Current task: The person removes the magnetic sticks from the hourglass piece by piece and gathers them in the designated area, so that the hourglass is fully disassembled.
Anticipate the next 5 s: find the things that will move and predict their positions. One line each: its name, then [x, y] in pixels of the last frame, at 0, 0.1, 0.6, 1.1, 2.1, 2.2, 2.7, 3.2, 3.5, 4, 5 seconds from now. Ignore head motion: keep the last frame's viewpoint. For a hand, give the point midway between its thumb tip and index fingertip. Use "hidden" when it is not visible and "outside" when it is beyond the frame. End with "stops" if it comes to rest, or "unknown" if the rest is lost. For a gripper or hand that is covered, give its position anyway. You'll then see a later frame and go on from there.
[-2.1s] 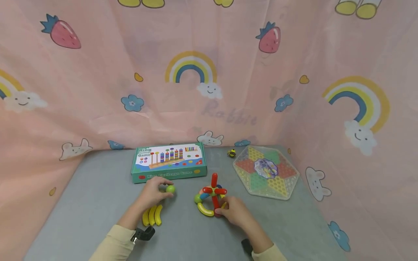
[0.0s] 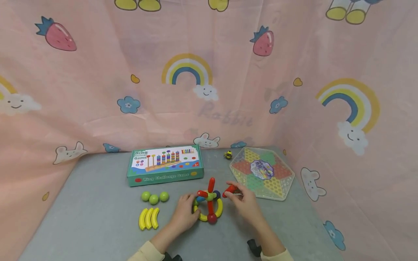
red magnetic stick: [229, 191] [231, 193] [246, 205] [248, 212] stops
red magnetic stick: [211, 185] [211, 186] [209, 188] [209, 189] [211, 192] [211, 193] [211, 194] [212, 191] [214, 189] [228, 190] [251, 209]
blue magnetic stick: [201, 199] [201, 199] [197, 199] hidden hidden hidden hidden hidden hidden hidden [211, 199]
red magnetic stick: [210, 207] [210, 209] [204, 210] [204, 210] [202, 211] [203, 211] [202, 212] [203, 212] [203, 212] [200, 211] [196, 203]
light green magnetic stick: hidden hidden [212, 200] [212, 200] [213, 205] [213, 205] hidden hidden hidden [212, 208] [207, 212]
yellow curved magnetic stick: [202, 217] [200, 217] [195, 215] [194, 215] [194, 214] [194, 214] [195, 215] [195, 215] [194, 214] [193, 206] [198, 197]
green ball: [194, 200] [194, 200] [193, 199] hidden hidden hidden hidden hidden hidden hidden [213, 198]
magnetic hourglass base with red and blue balls: [216, 208] [215, 209] [212, 212] [212, 213] [213, 216] [213, 216] [213, 217] [213, 216] [213, 216] [212, 218] [207, 221]
right hand: [231, 187] [236, 188] [249, 199] [252, 209] [232, 188] [227, 189] [216, 192] [218, 189] [220, 186] [234, 186] [257, 208]

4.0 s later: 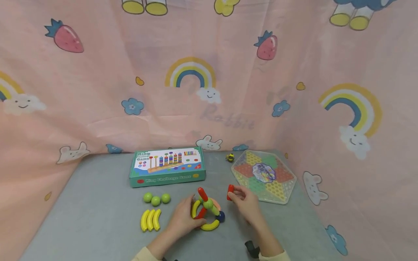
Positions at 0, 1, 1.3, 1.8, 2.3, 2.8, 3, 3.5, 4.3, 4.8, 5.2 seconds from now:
red magnetic stick: [231, 192] [253, 212] stops
red magnetic stick: [203, 194] [208, 191] [210, 191] [211, 191] [214, 193] [216, 193] [224, 187] [247, 198] [256, 212] stops
blue magnetic stick: hidden [213, 202] [213, 202] [215, 203] [217, 206] stops
red magnetic stick: [202, 213] [198, 205] [198, 204] [201, 204] hidden hidden hidden hidden hidden hidden hidden
yellow curved magnetic stick: [195, 207] [200, 199] [201, 198] hidden hidden hidden [217, 202] stops
green ball: hidden [215, 200] [217, 202] [219, 202] [222, 209] [223, 209] [223, 209] [223, 210] [223, 210] [223, 210] hidden
magnetic hourglass base with red and blue balls: [214, 220] [209, 223] [207, 224] [209, 225] [208, 227] stops
left hand: [207, 206] [202, 207] [203, 204] [215, 206] [217, 204] [218, 204] [218, 204] [218, 204] [218, 204] [223, 201] [222, 205]
right hand: [236, 189] [258, 211] [258, 211] [254, 194] [228, 187] [221, 190] [227, 185] [252, 193] [262, 207] [238, 204] [223, 209]

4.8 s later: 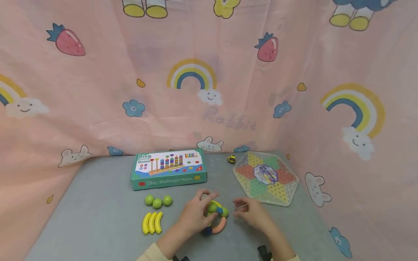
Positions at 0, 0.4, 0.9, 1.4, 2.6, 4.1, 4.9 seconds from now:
green ball: [212, 207] [212, 208] [211, 206] [212, 206] [201, 196] [177, 198] [177, 198]
blue magnetic stick: [219, 210] [220, 210] [220, 210] [220, 210] [217, 209] [217, 209] [224, 199]
left hand: [225, 203] [224, 207] [221, 202] [222, 204] [211, 192] [205, 208] [213, 214]
right hand: [240, 206] [225, 211] [226, 211] [222, 213] [223, 212] [223, 209] [227, 201]

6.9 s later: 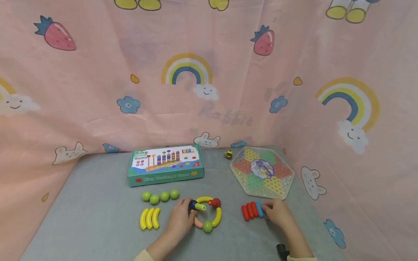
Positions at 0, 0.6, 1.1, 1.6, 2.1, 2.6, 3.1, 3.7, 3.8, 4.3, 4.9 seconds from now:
red magnetic stick: [212, 203] [213, 203] [214, 204] [212, 206] [218, 202] [245, 197] [264, 202] [265, 208] stops
light green magnetic stick: [201, 207] [200, 205] [201, 205] [201, 204] [200, 204] [203, 204] [205, 202] [207, 204] [208, 205] [209, 206] [212, 208]
yellow curved magnetic stick: [217, 217] [215, 219] [215, 222] [214, 222] [215, 221] [210, 228] [203, 227] [200, 228] [199, 228] [198, 227] [195, 219]
green ball: [207, 227] [204, 226] [203, 225] [203, 224] [202, 225] [195, 222] [192, 215] [192, 212] [193, 210] [194, 209] [196, 207]
magnetic hourglass base with red and blue balls: [199, 204] [202, 201] [205, 201] [205, 200] [204, 201] [208, 203] [212, 204] [214, 208] [215, 209] [215, 210] [218, 213]
left hand: [202, 205] [203, 201] [209, 209] [209, 208] [209, 208] [206, 211] [203, 209] [202, 208] [203, 208] [202, 207] [206, 210]
right hand: [269, 207] [252, 199] [223, 205] [218, 206] [220, 204] [250, 198] [270, 204] [272, 202] [270, 200] [250, 193] [223, 204]

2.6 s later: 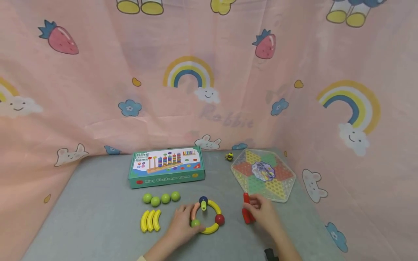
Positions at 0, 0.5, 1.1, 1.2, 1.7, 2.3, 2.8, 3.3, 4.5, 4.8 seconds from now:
red magnetic stick: [246, 199] [265, 204] [266, 210] stops
light green magnetic stick: [204, 206] [206, 204] [208, 206] [209, 207] [210, 208] [213, 210] [213, 209] [222, 197] [270, 210] [270, 209]
yellow curved magnetic stick: [210, 230] [203, 229] [200, 230] [200, 230] [198, 229] [195, 222] stops
green ball: [195, 224] [193, 217] [193, 214] [194, 212] [195, 211] [197, 209] [199, 207] stops
magnetic hourglass base with red and blue balls: [208, 205] [212, 206] [214, 210] [215, 211] [216, 212] [219, 215] stops
right hand: [251, 200] [271, 207] [273, 204] [271, 202] [251, 196] [224, 207] [217, 211] [226, 197] [277, 201] [245, 201]

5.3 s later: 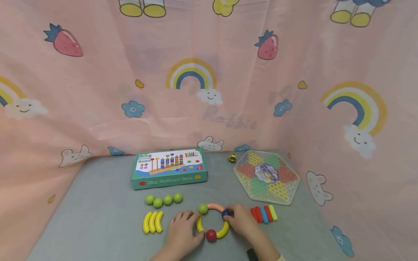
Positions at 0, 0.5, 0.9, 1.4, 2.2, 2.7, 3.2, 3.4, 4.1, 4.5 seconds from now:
yellow curved magnetic stick: [199, 223] [196, 223] [174, 217] [169, 220] stops
green ball: [203, 209] [203, 209] [203, 209] [203, 209] [203, 209] [204, 209] [203, 209] [203, 211] [189, 194] [186, 195]
left hand: [209, 222] [205, 222] [184, 217] [179, 218] [185, 217] [213, 208] [211, 209] [211, 211] [198, 193] [196, 194]

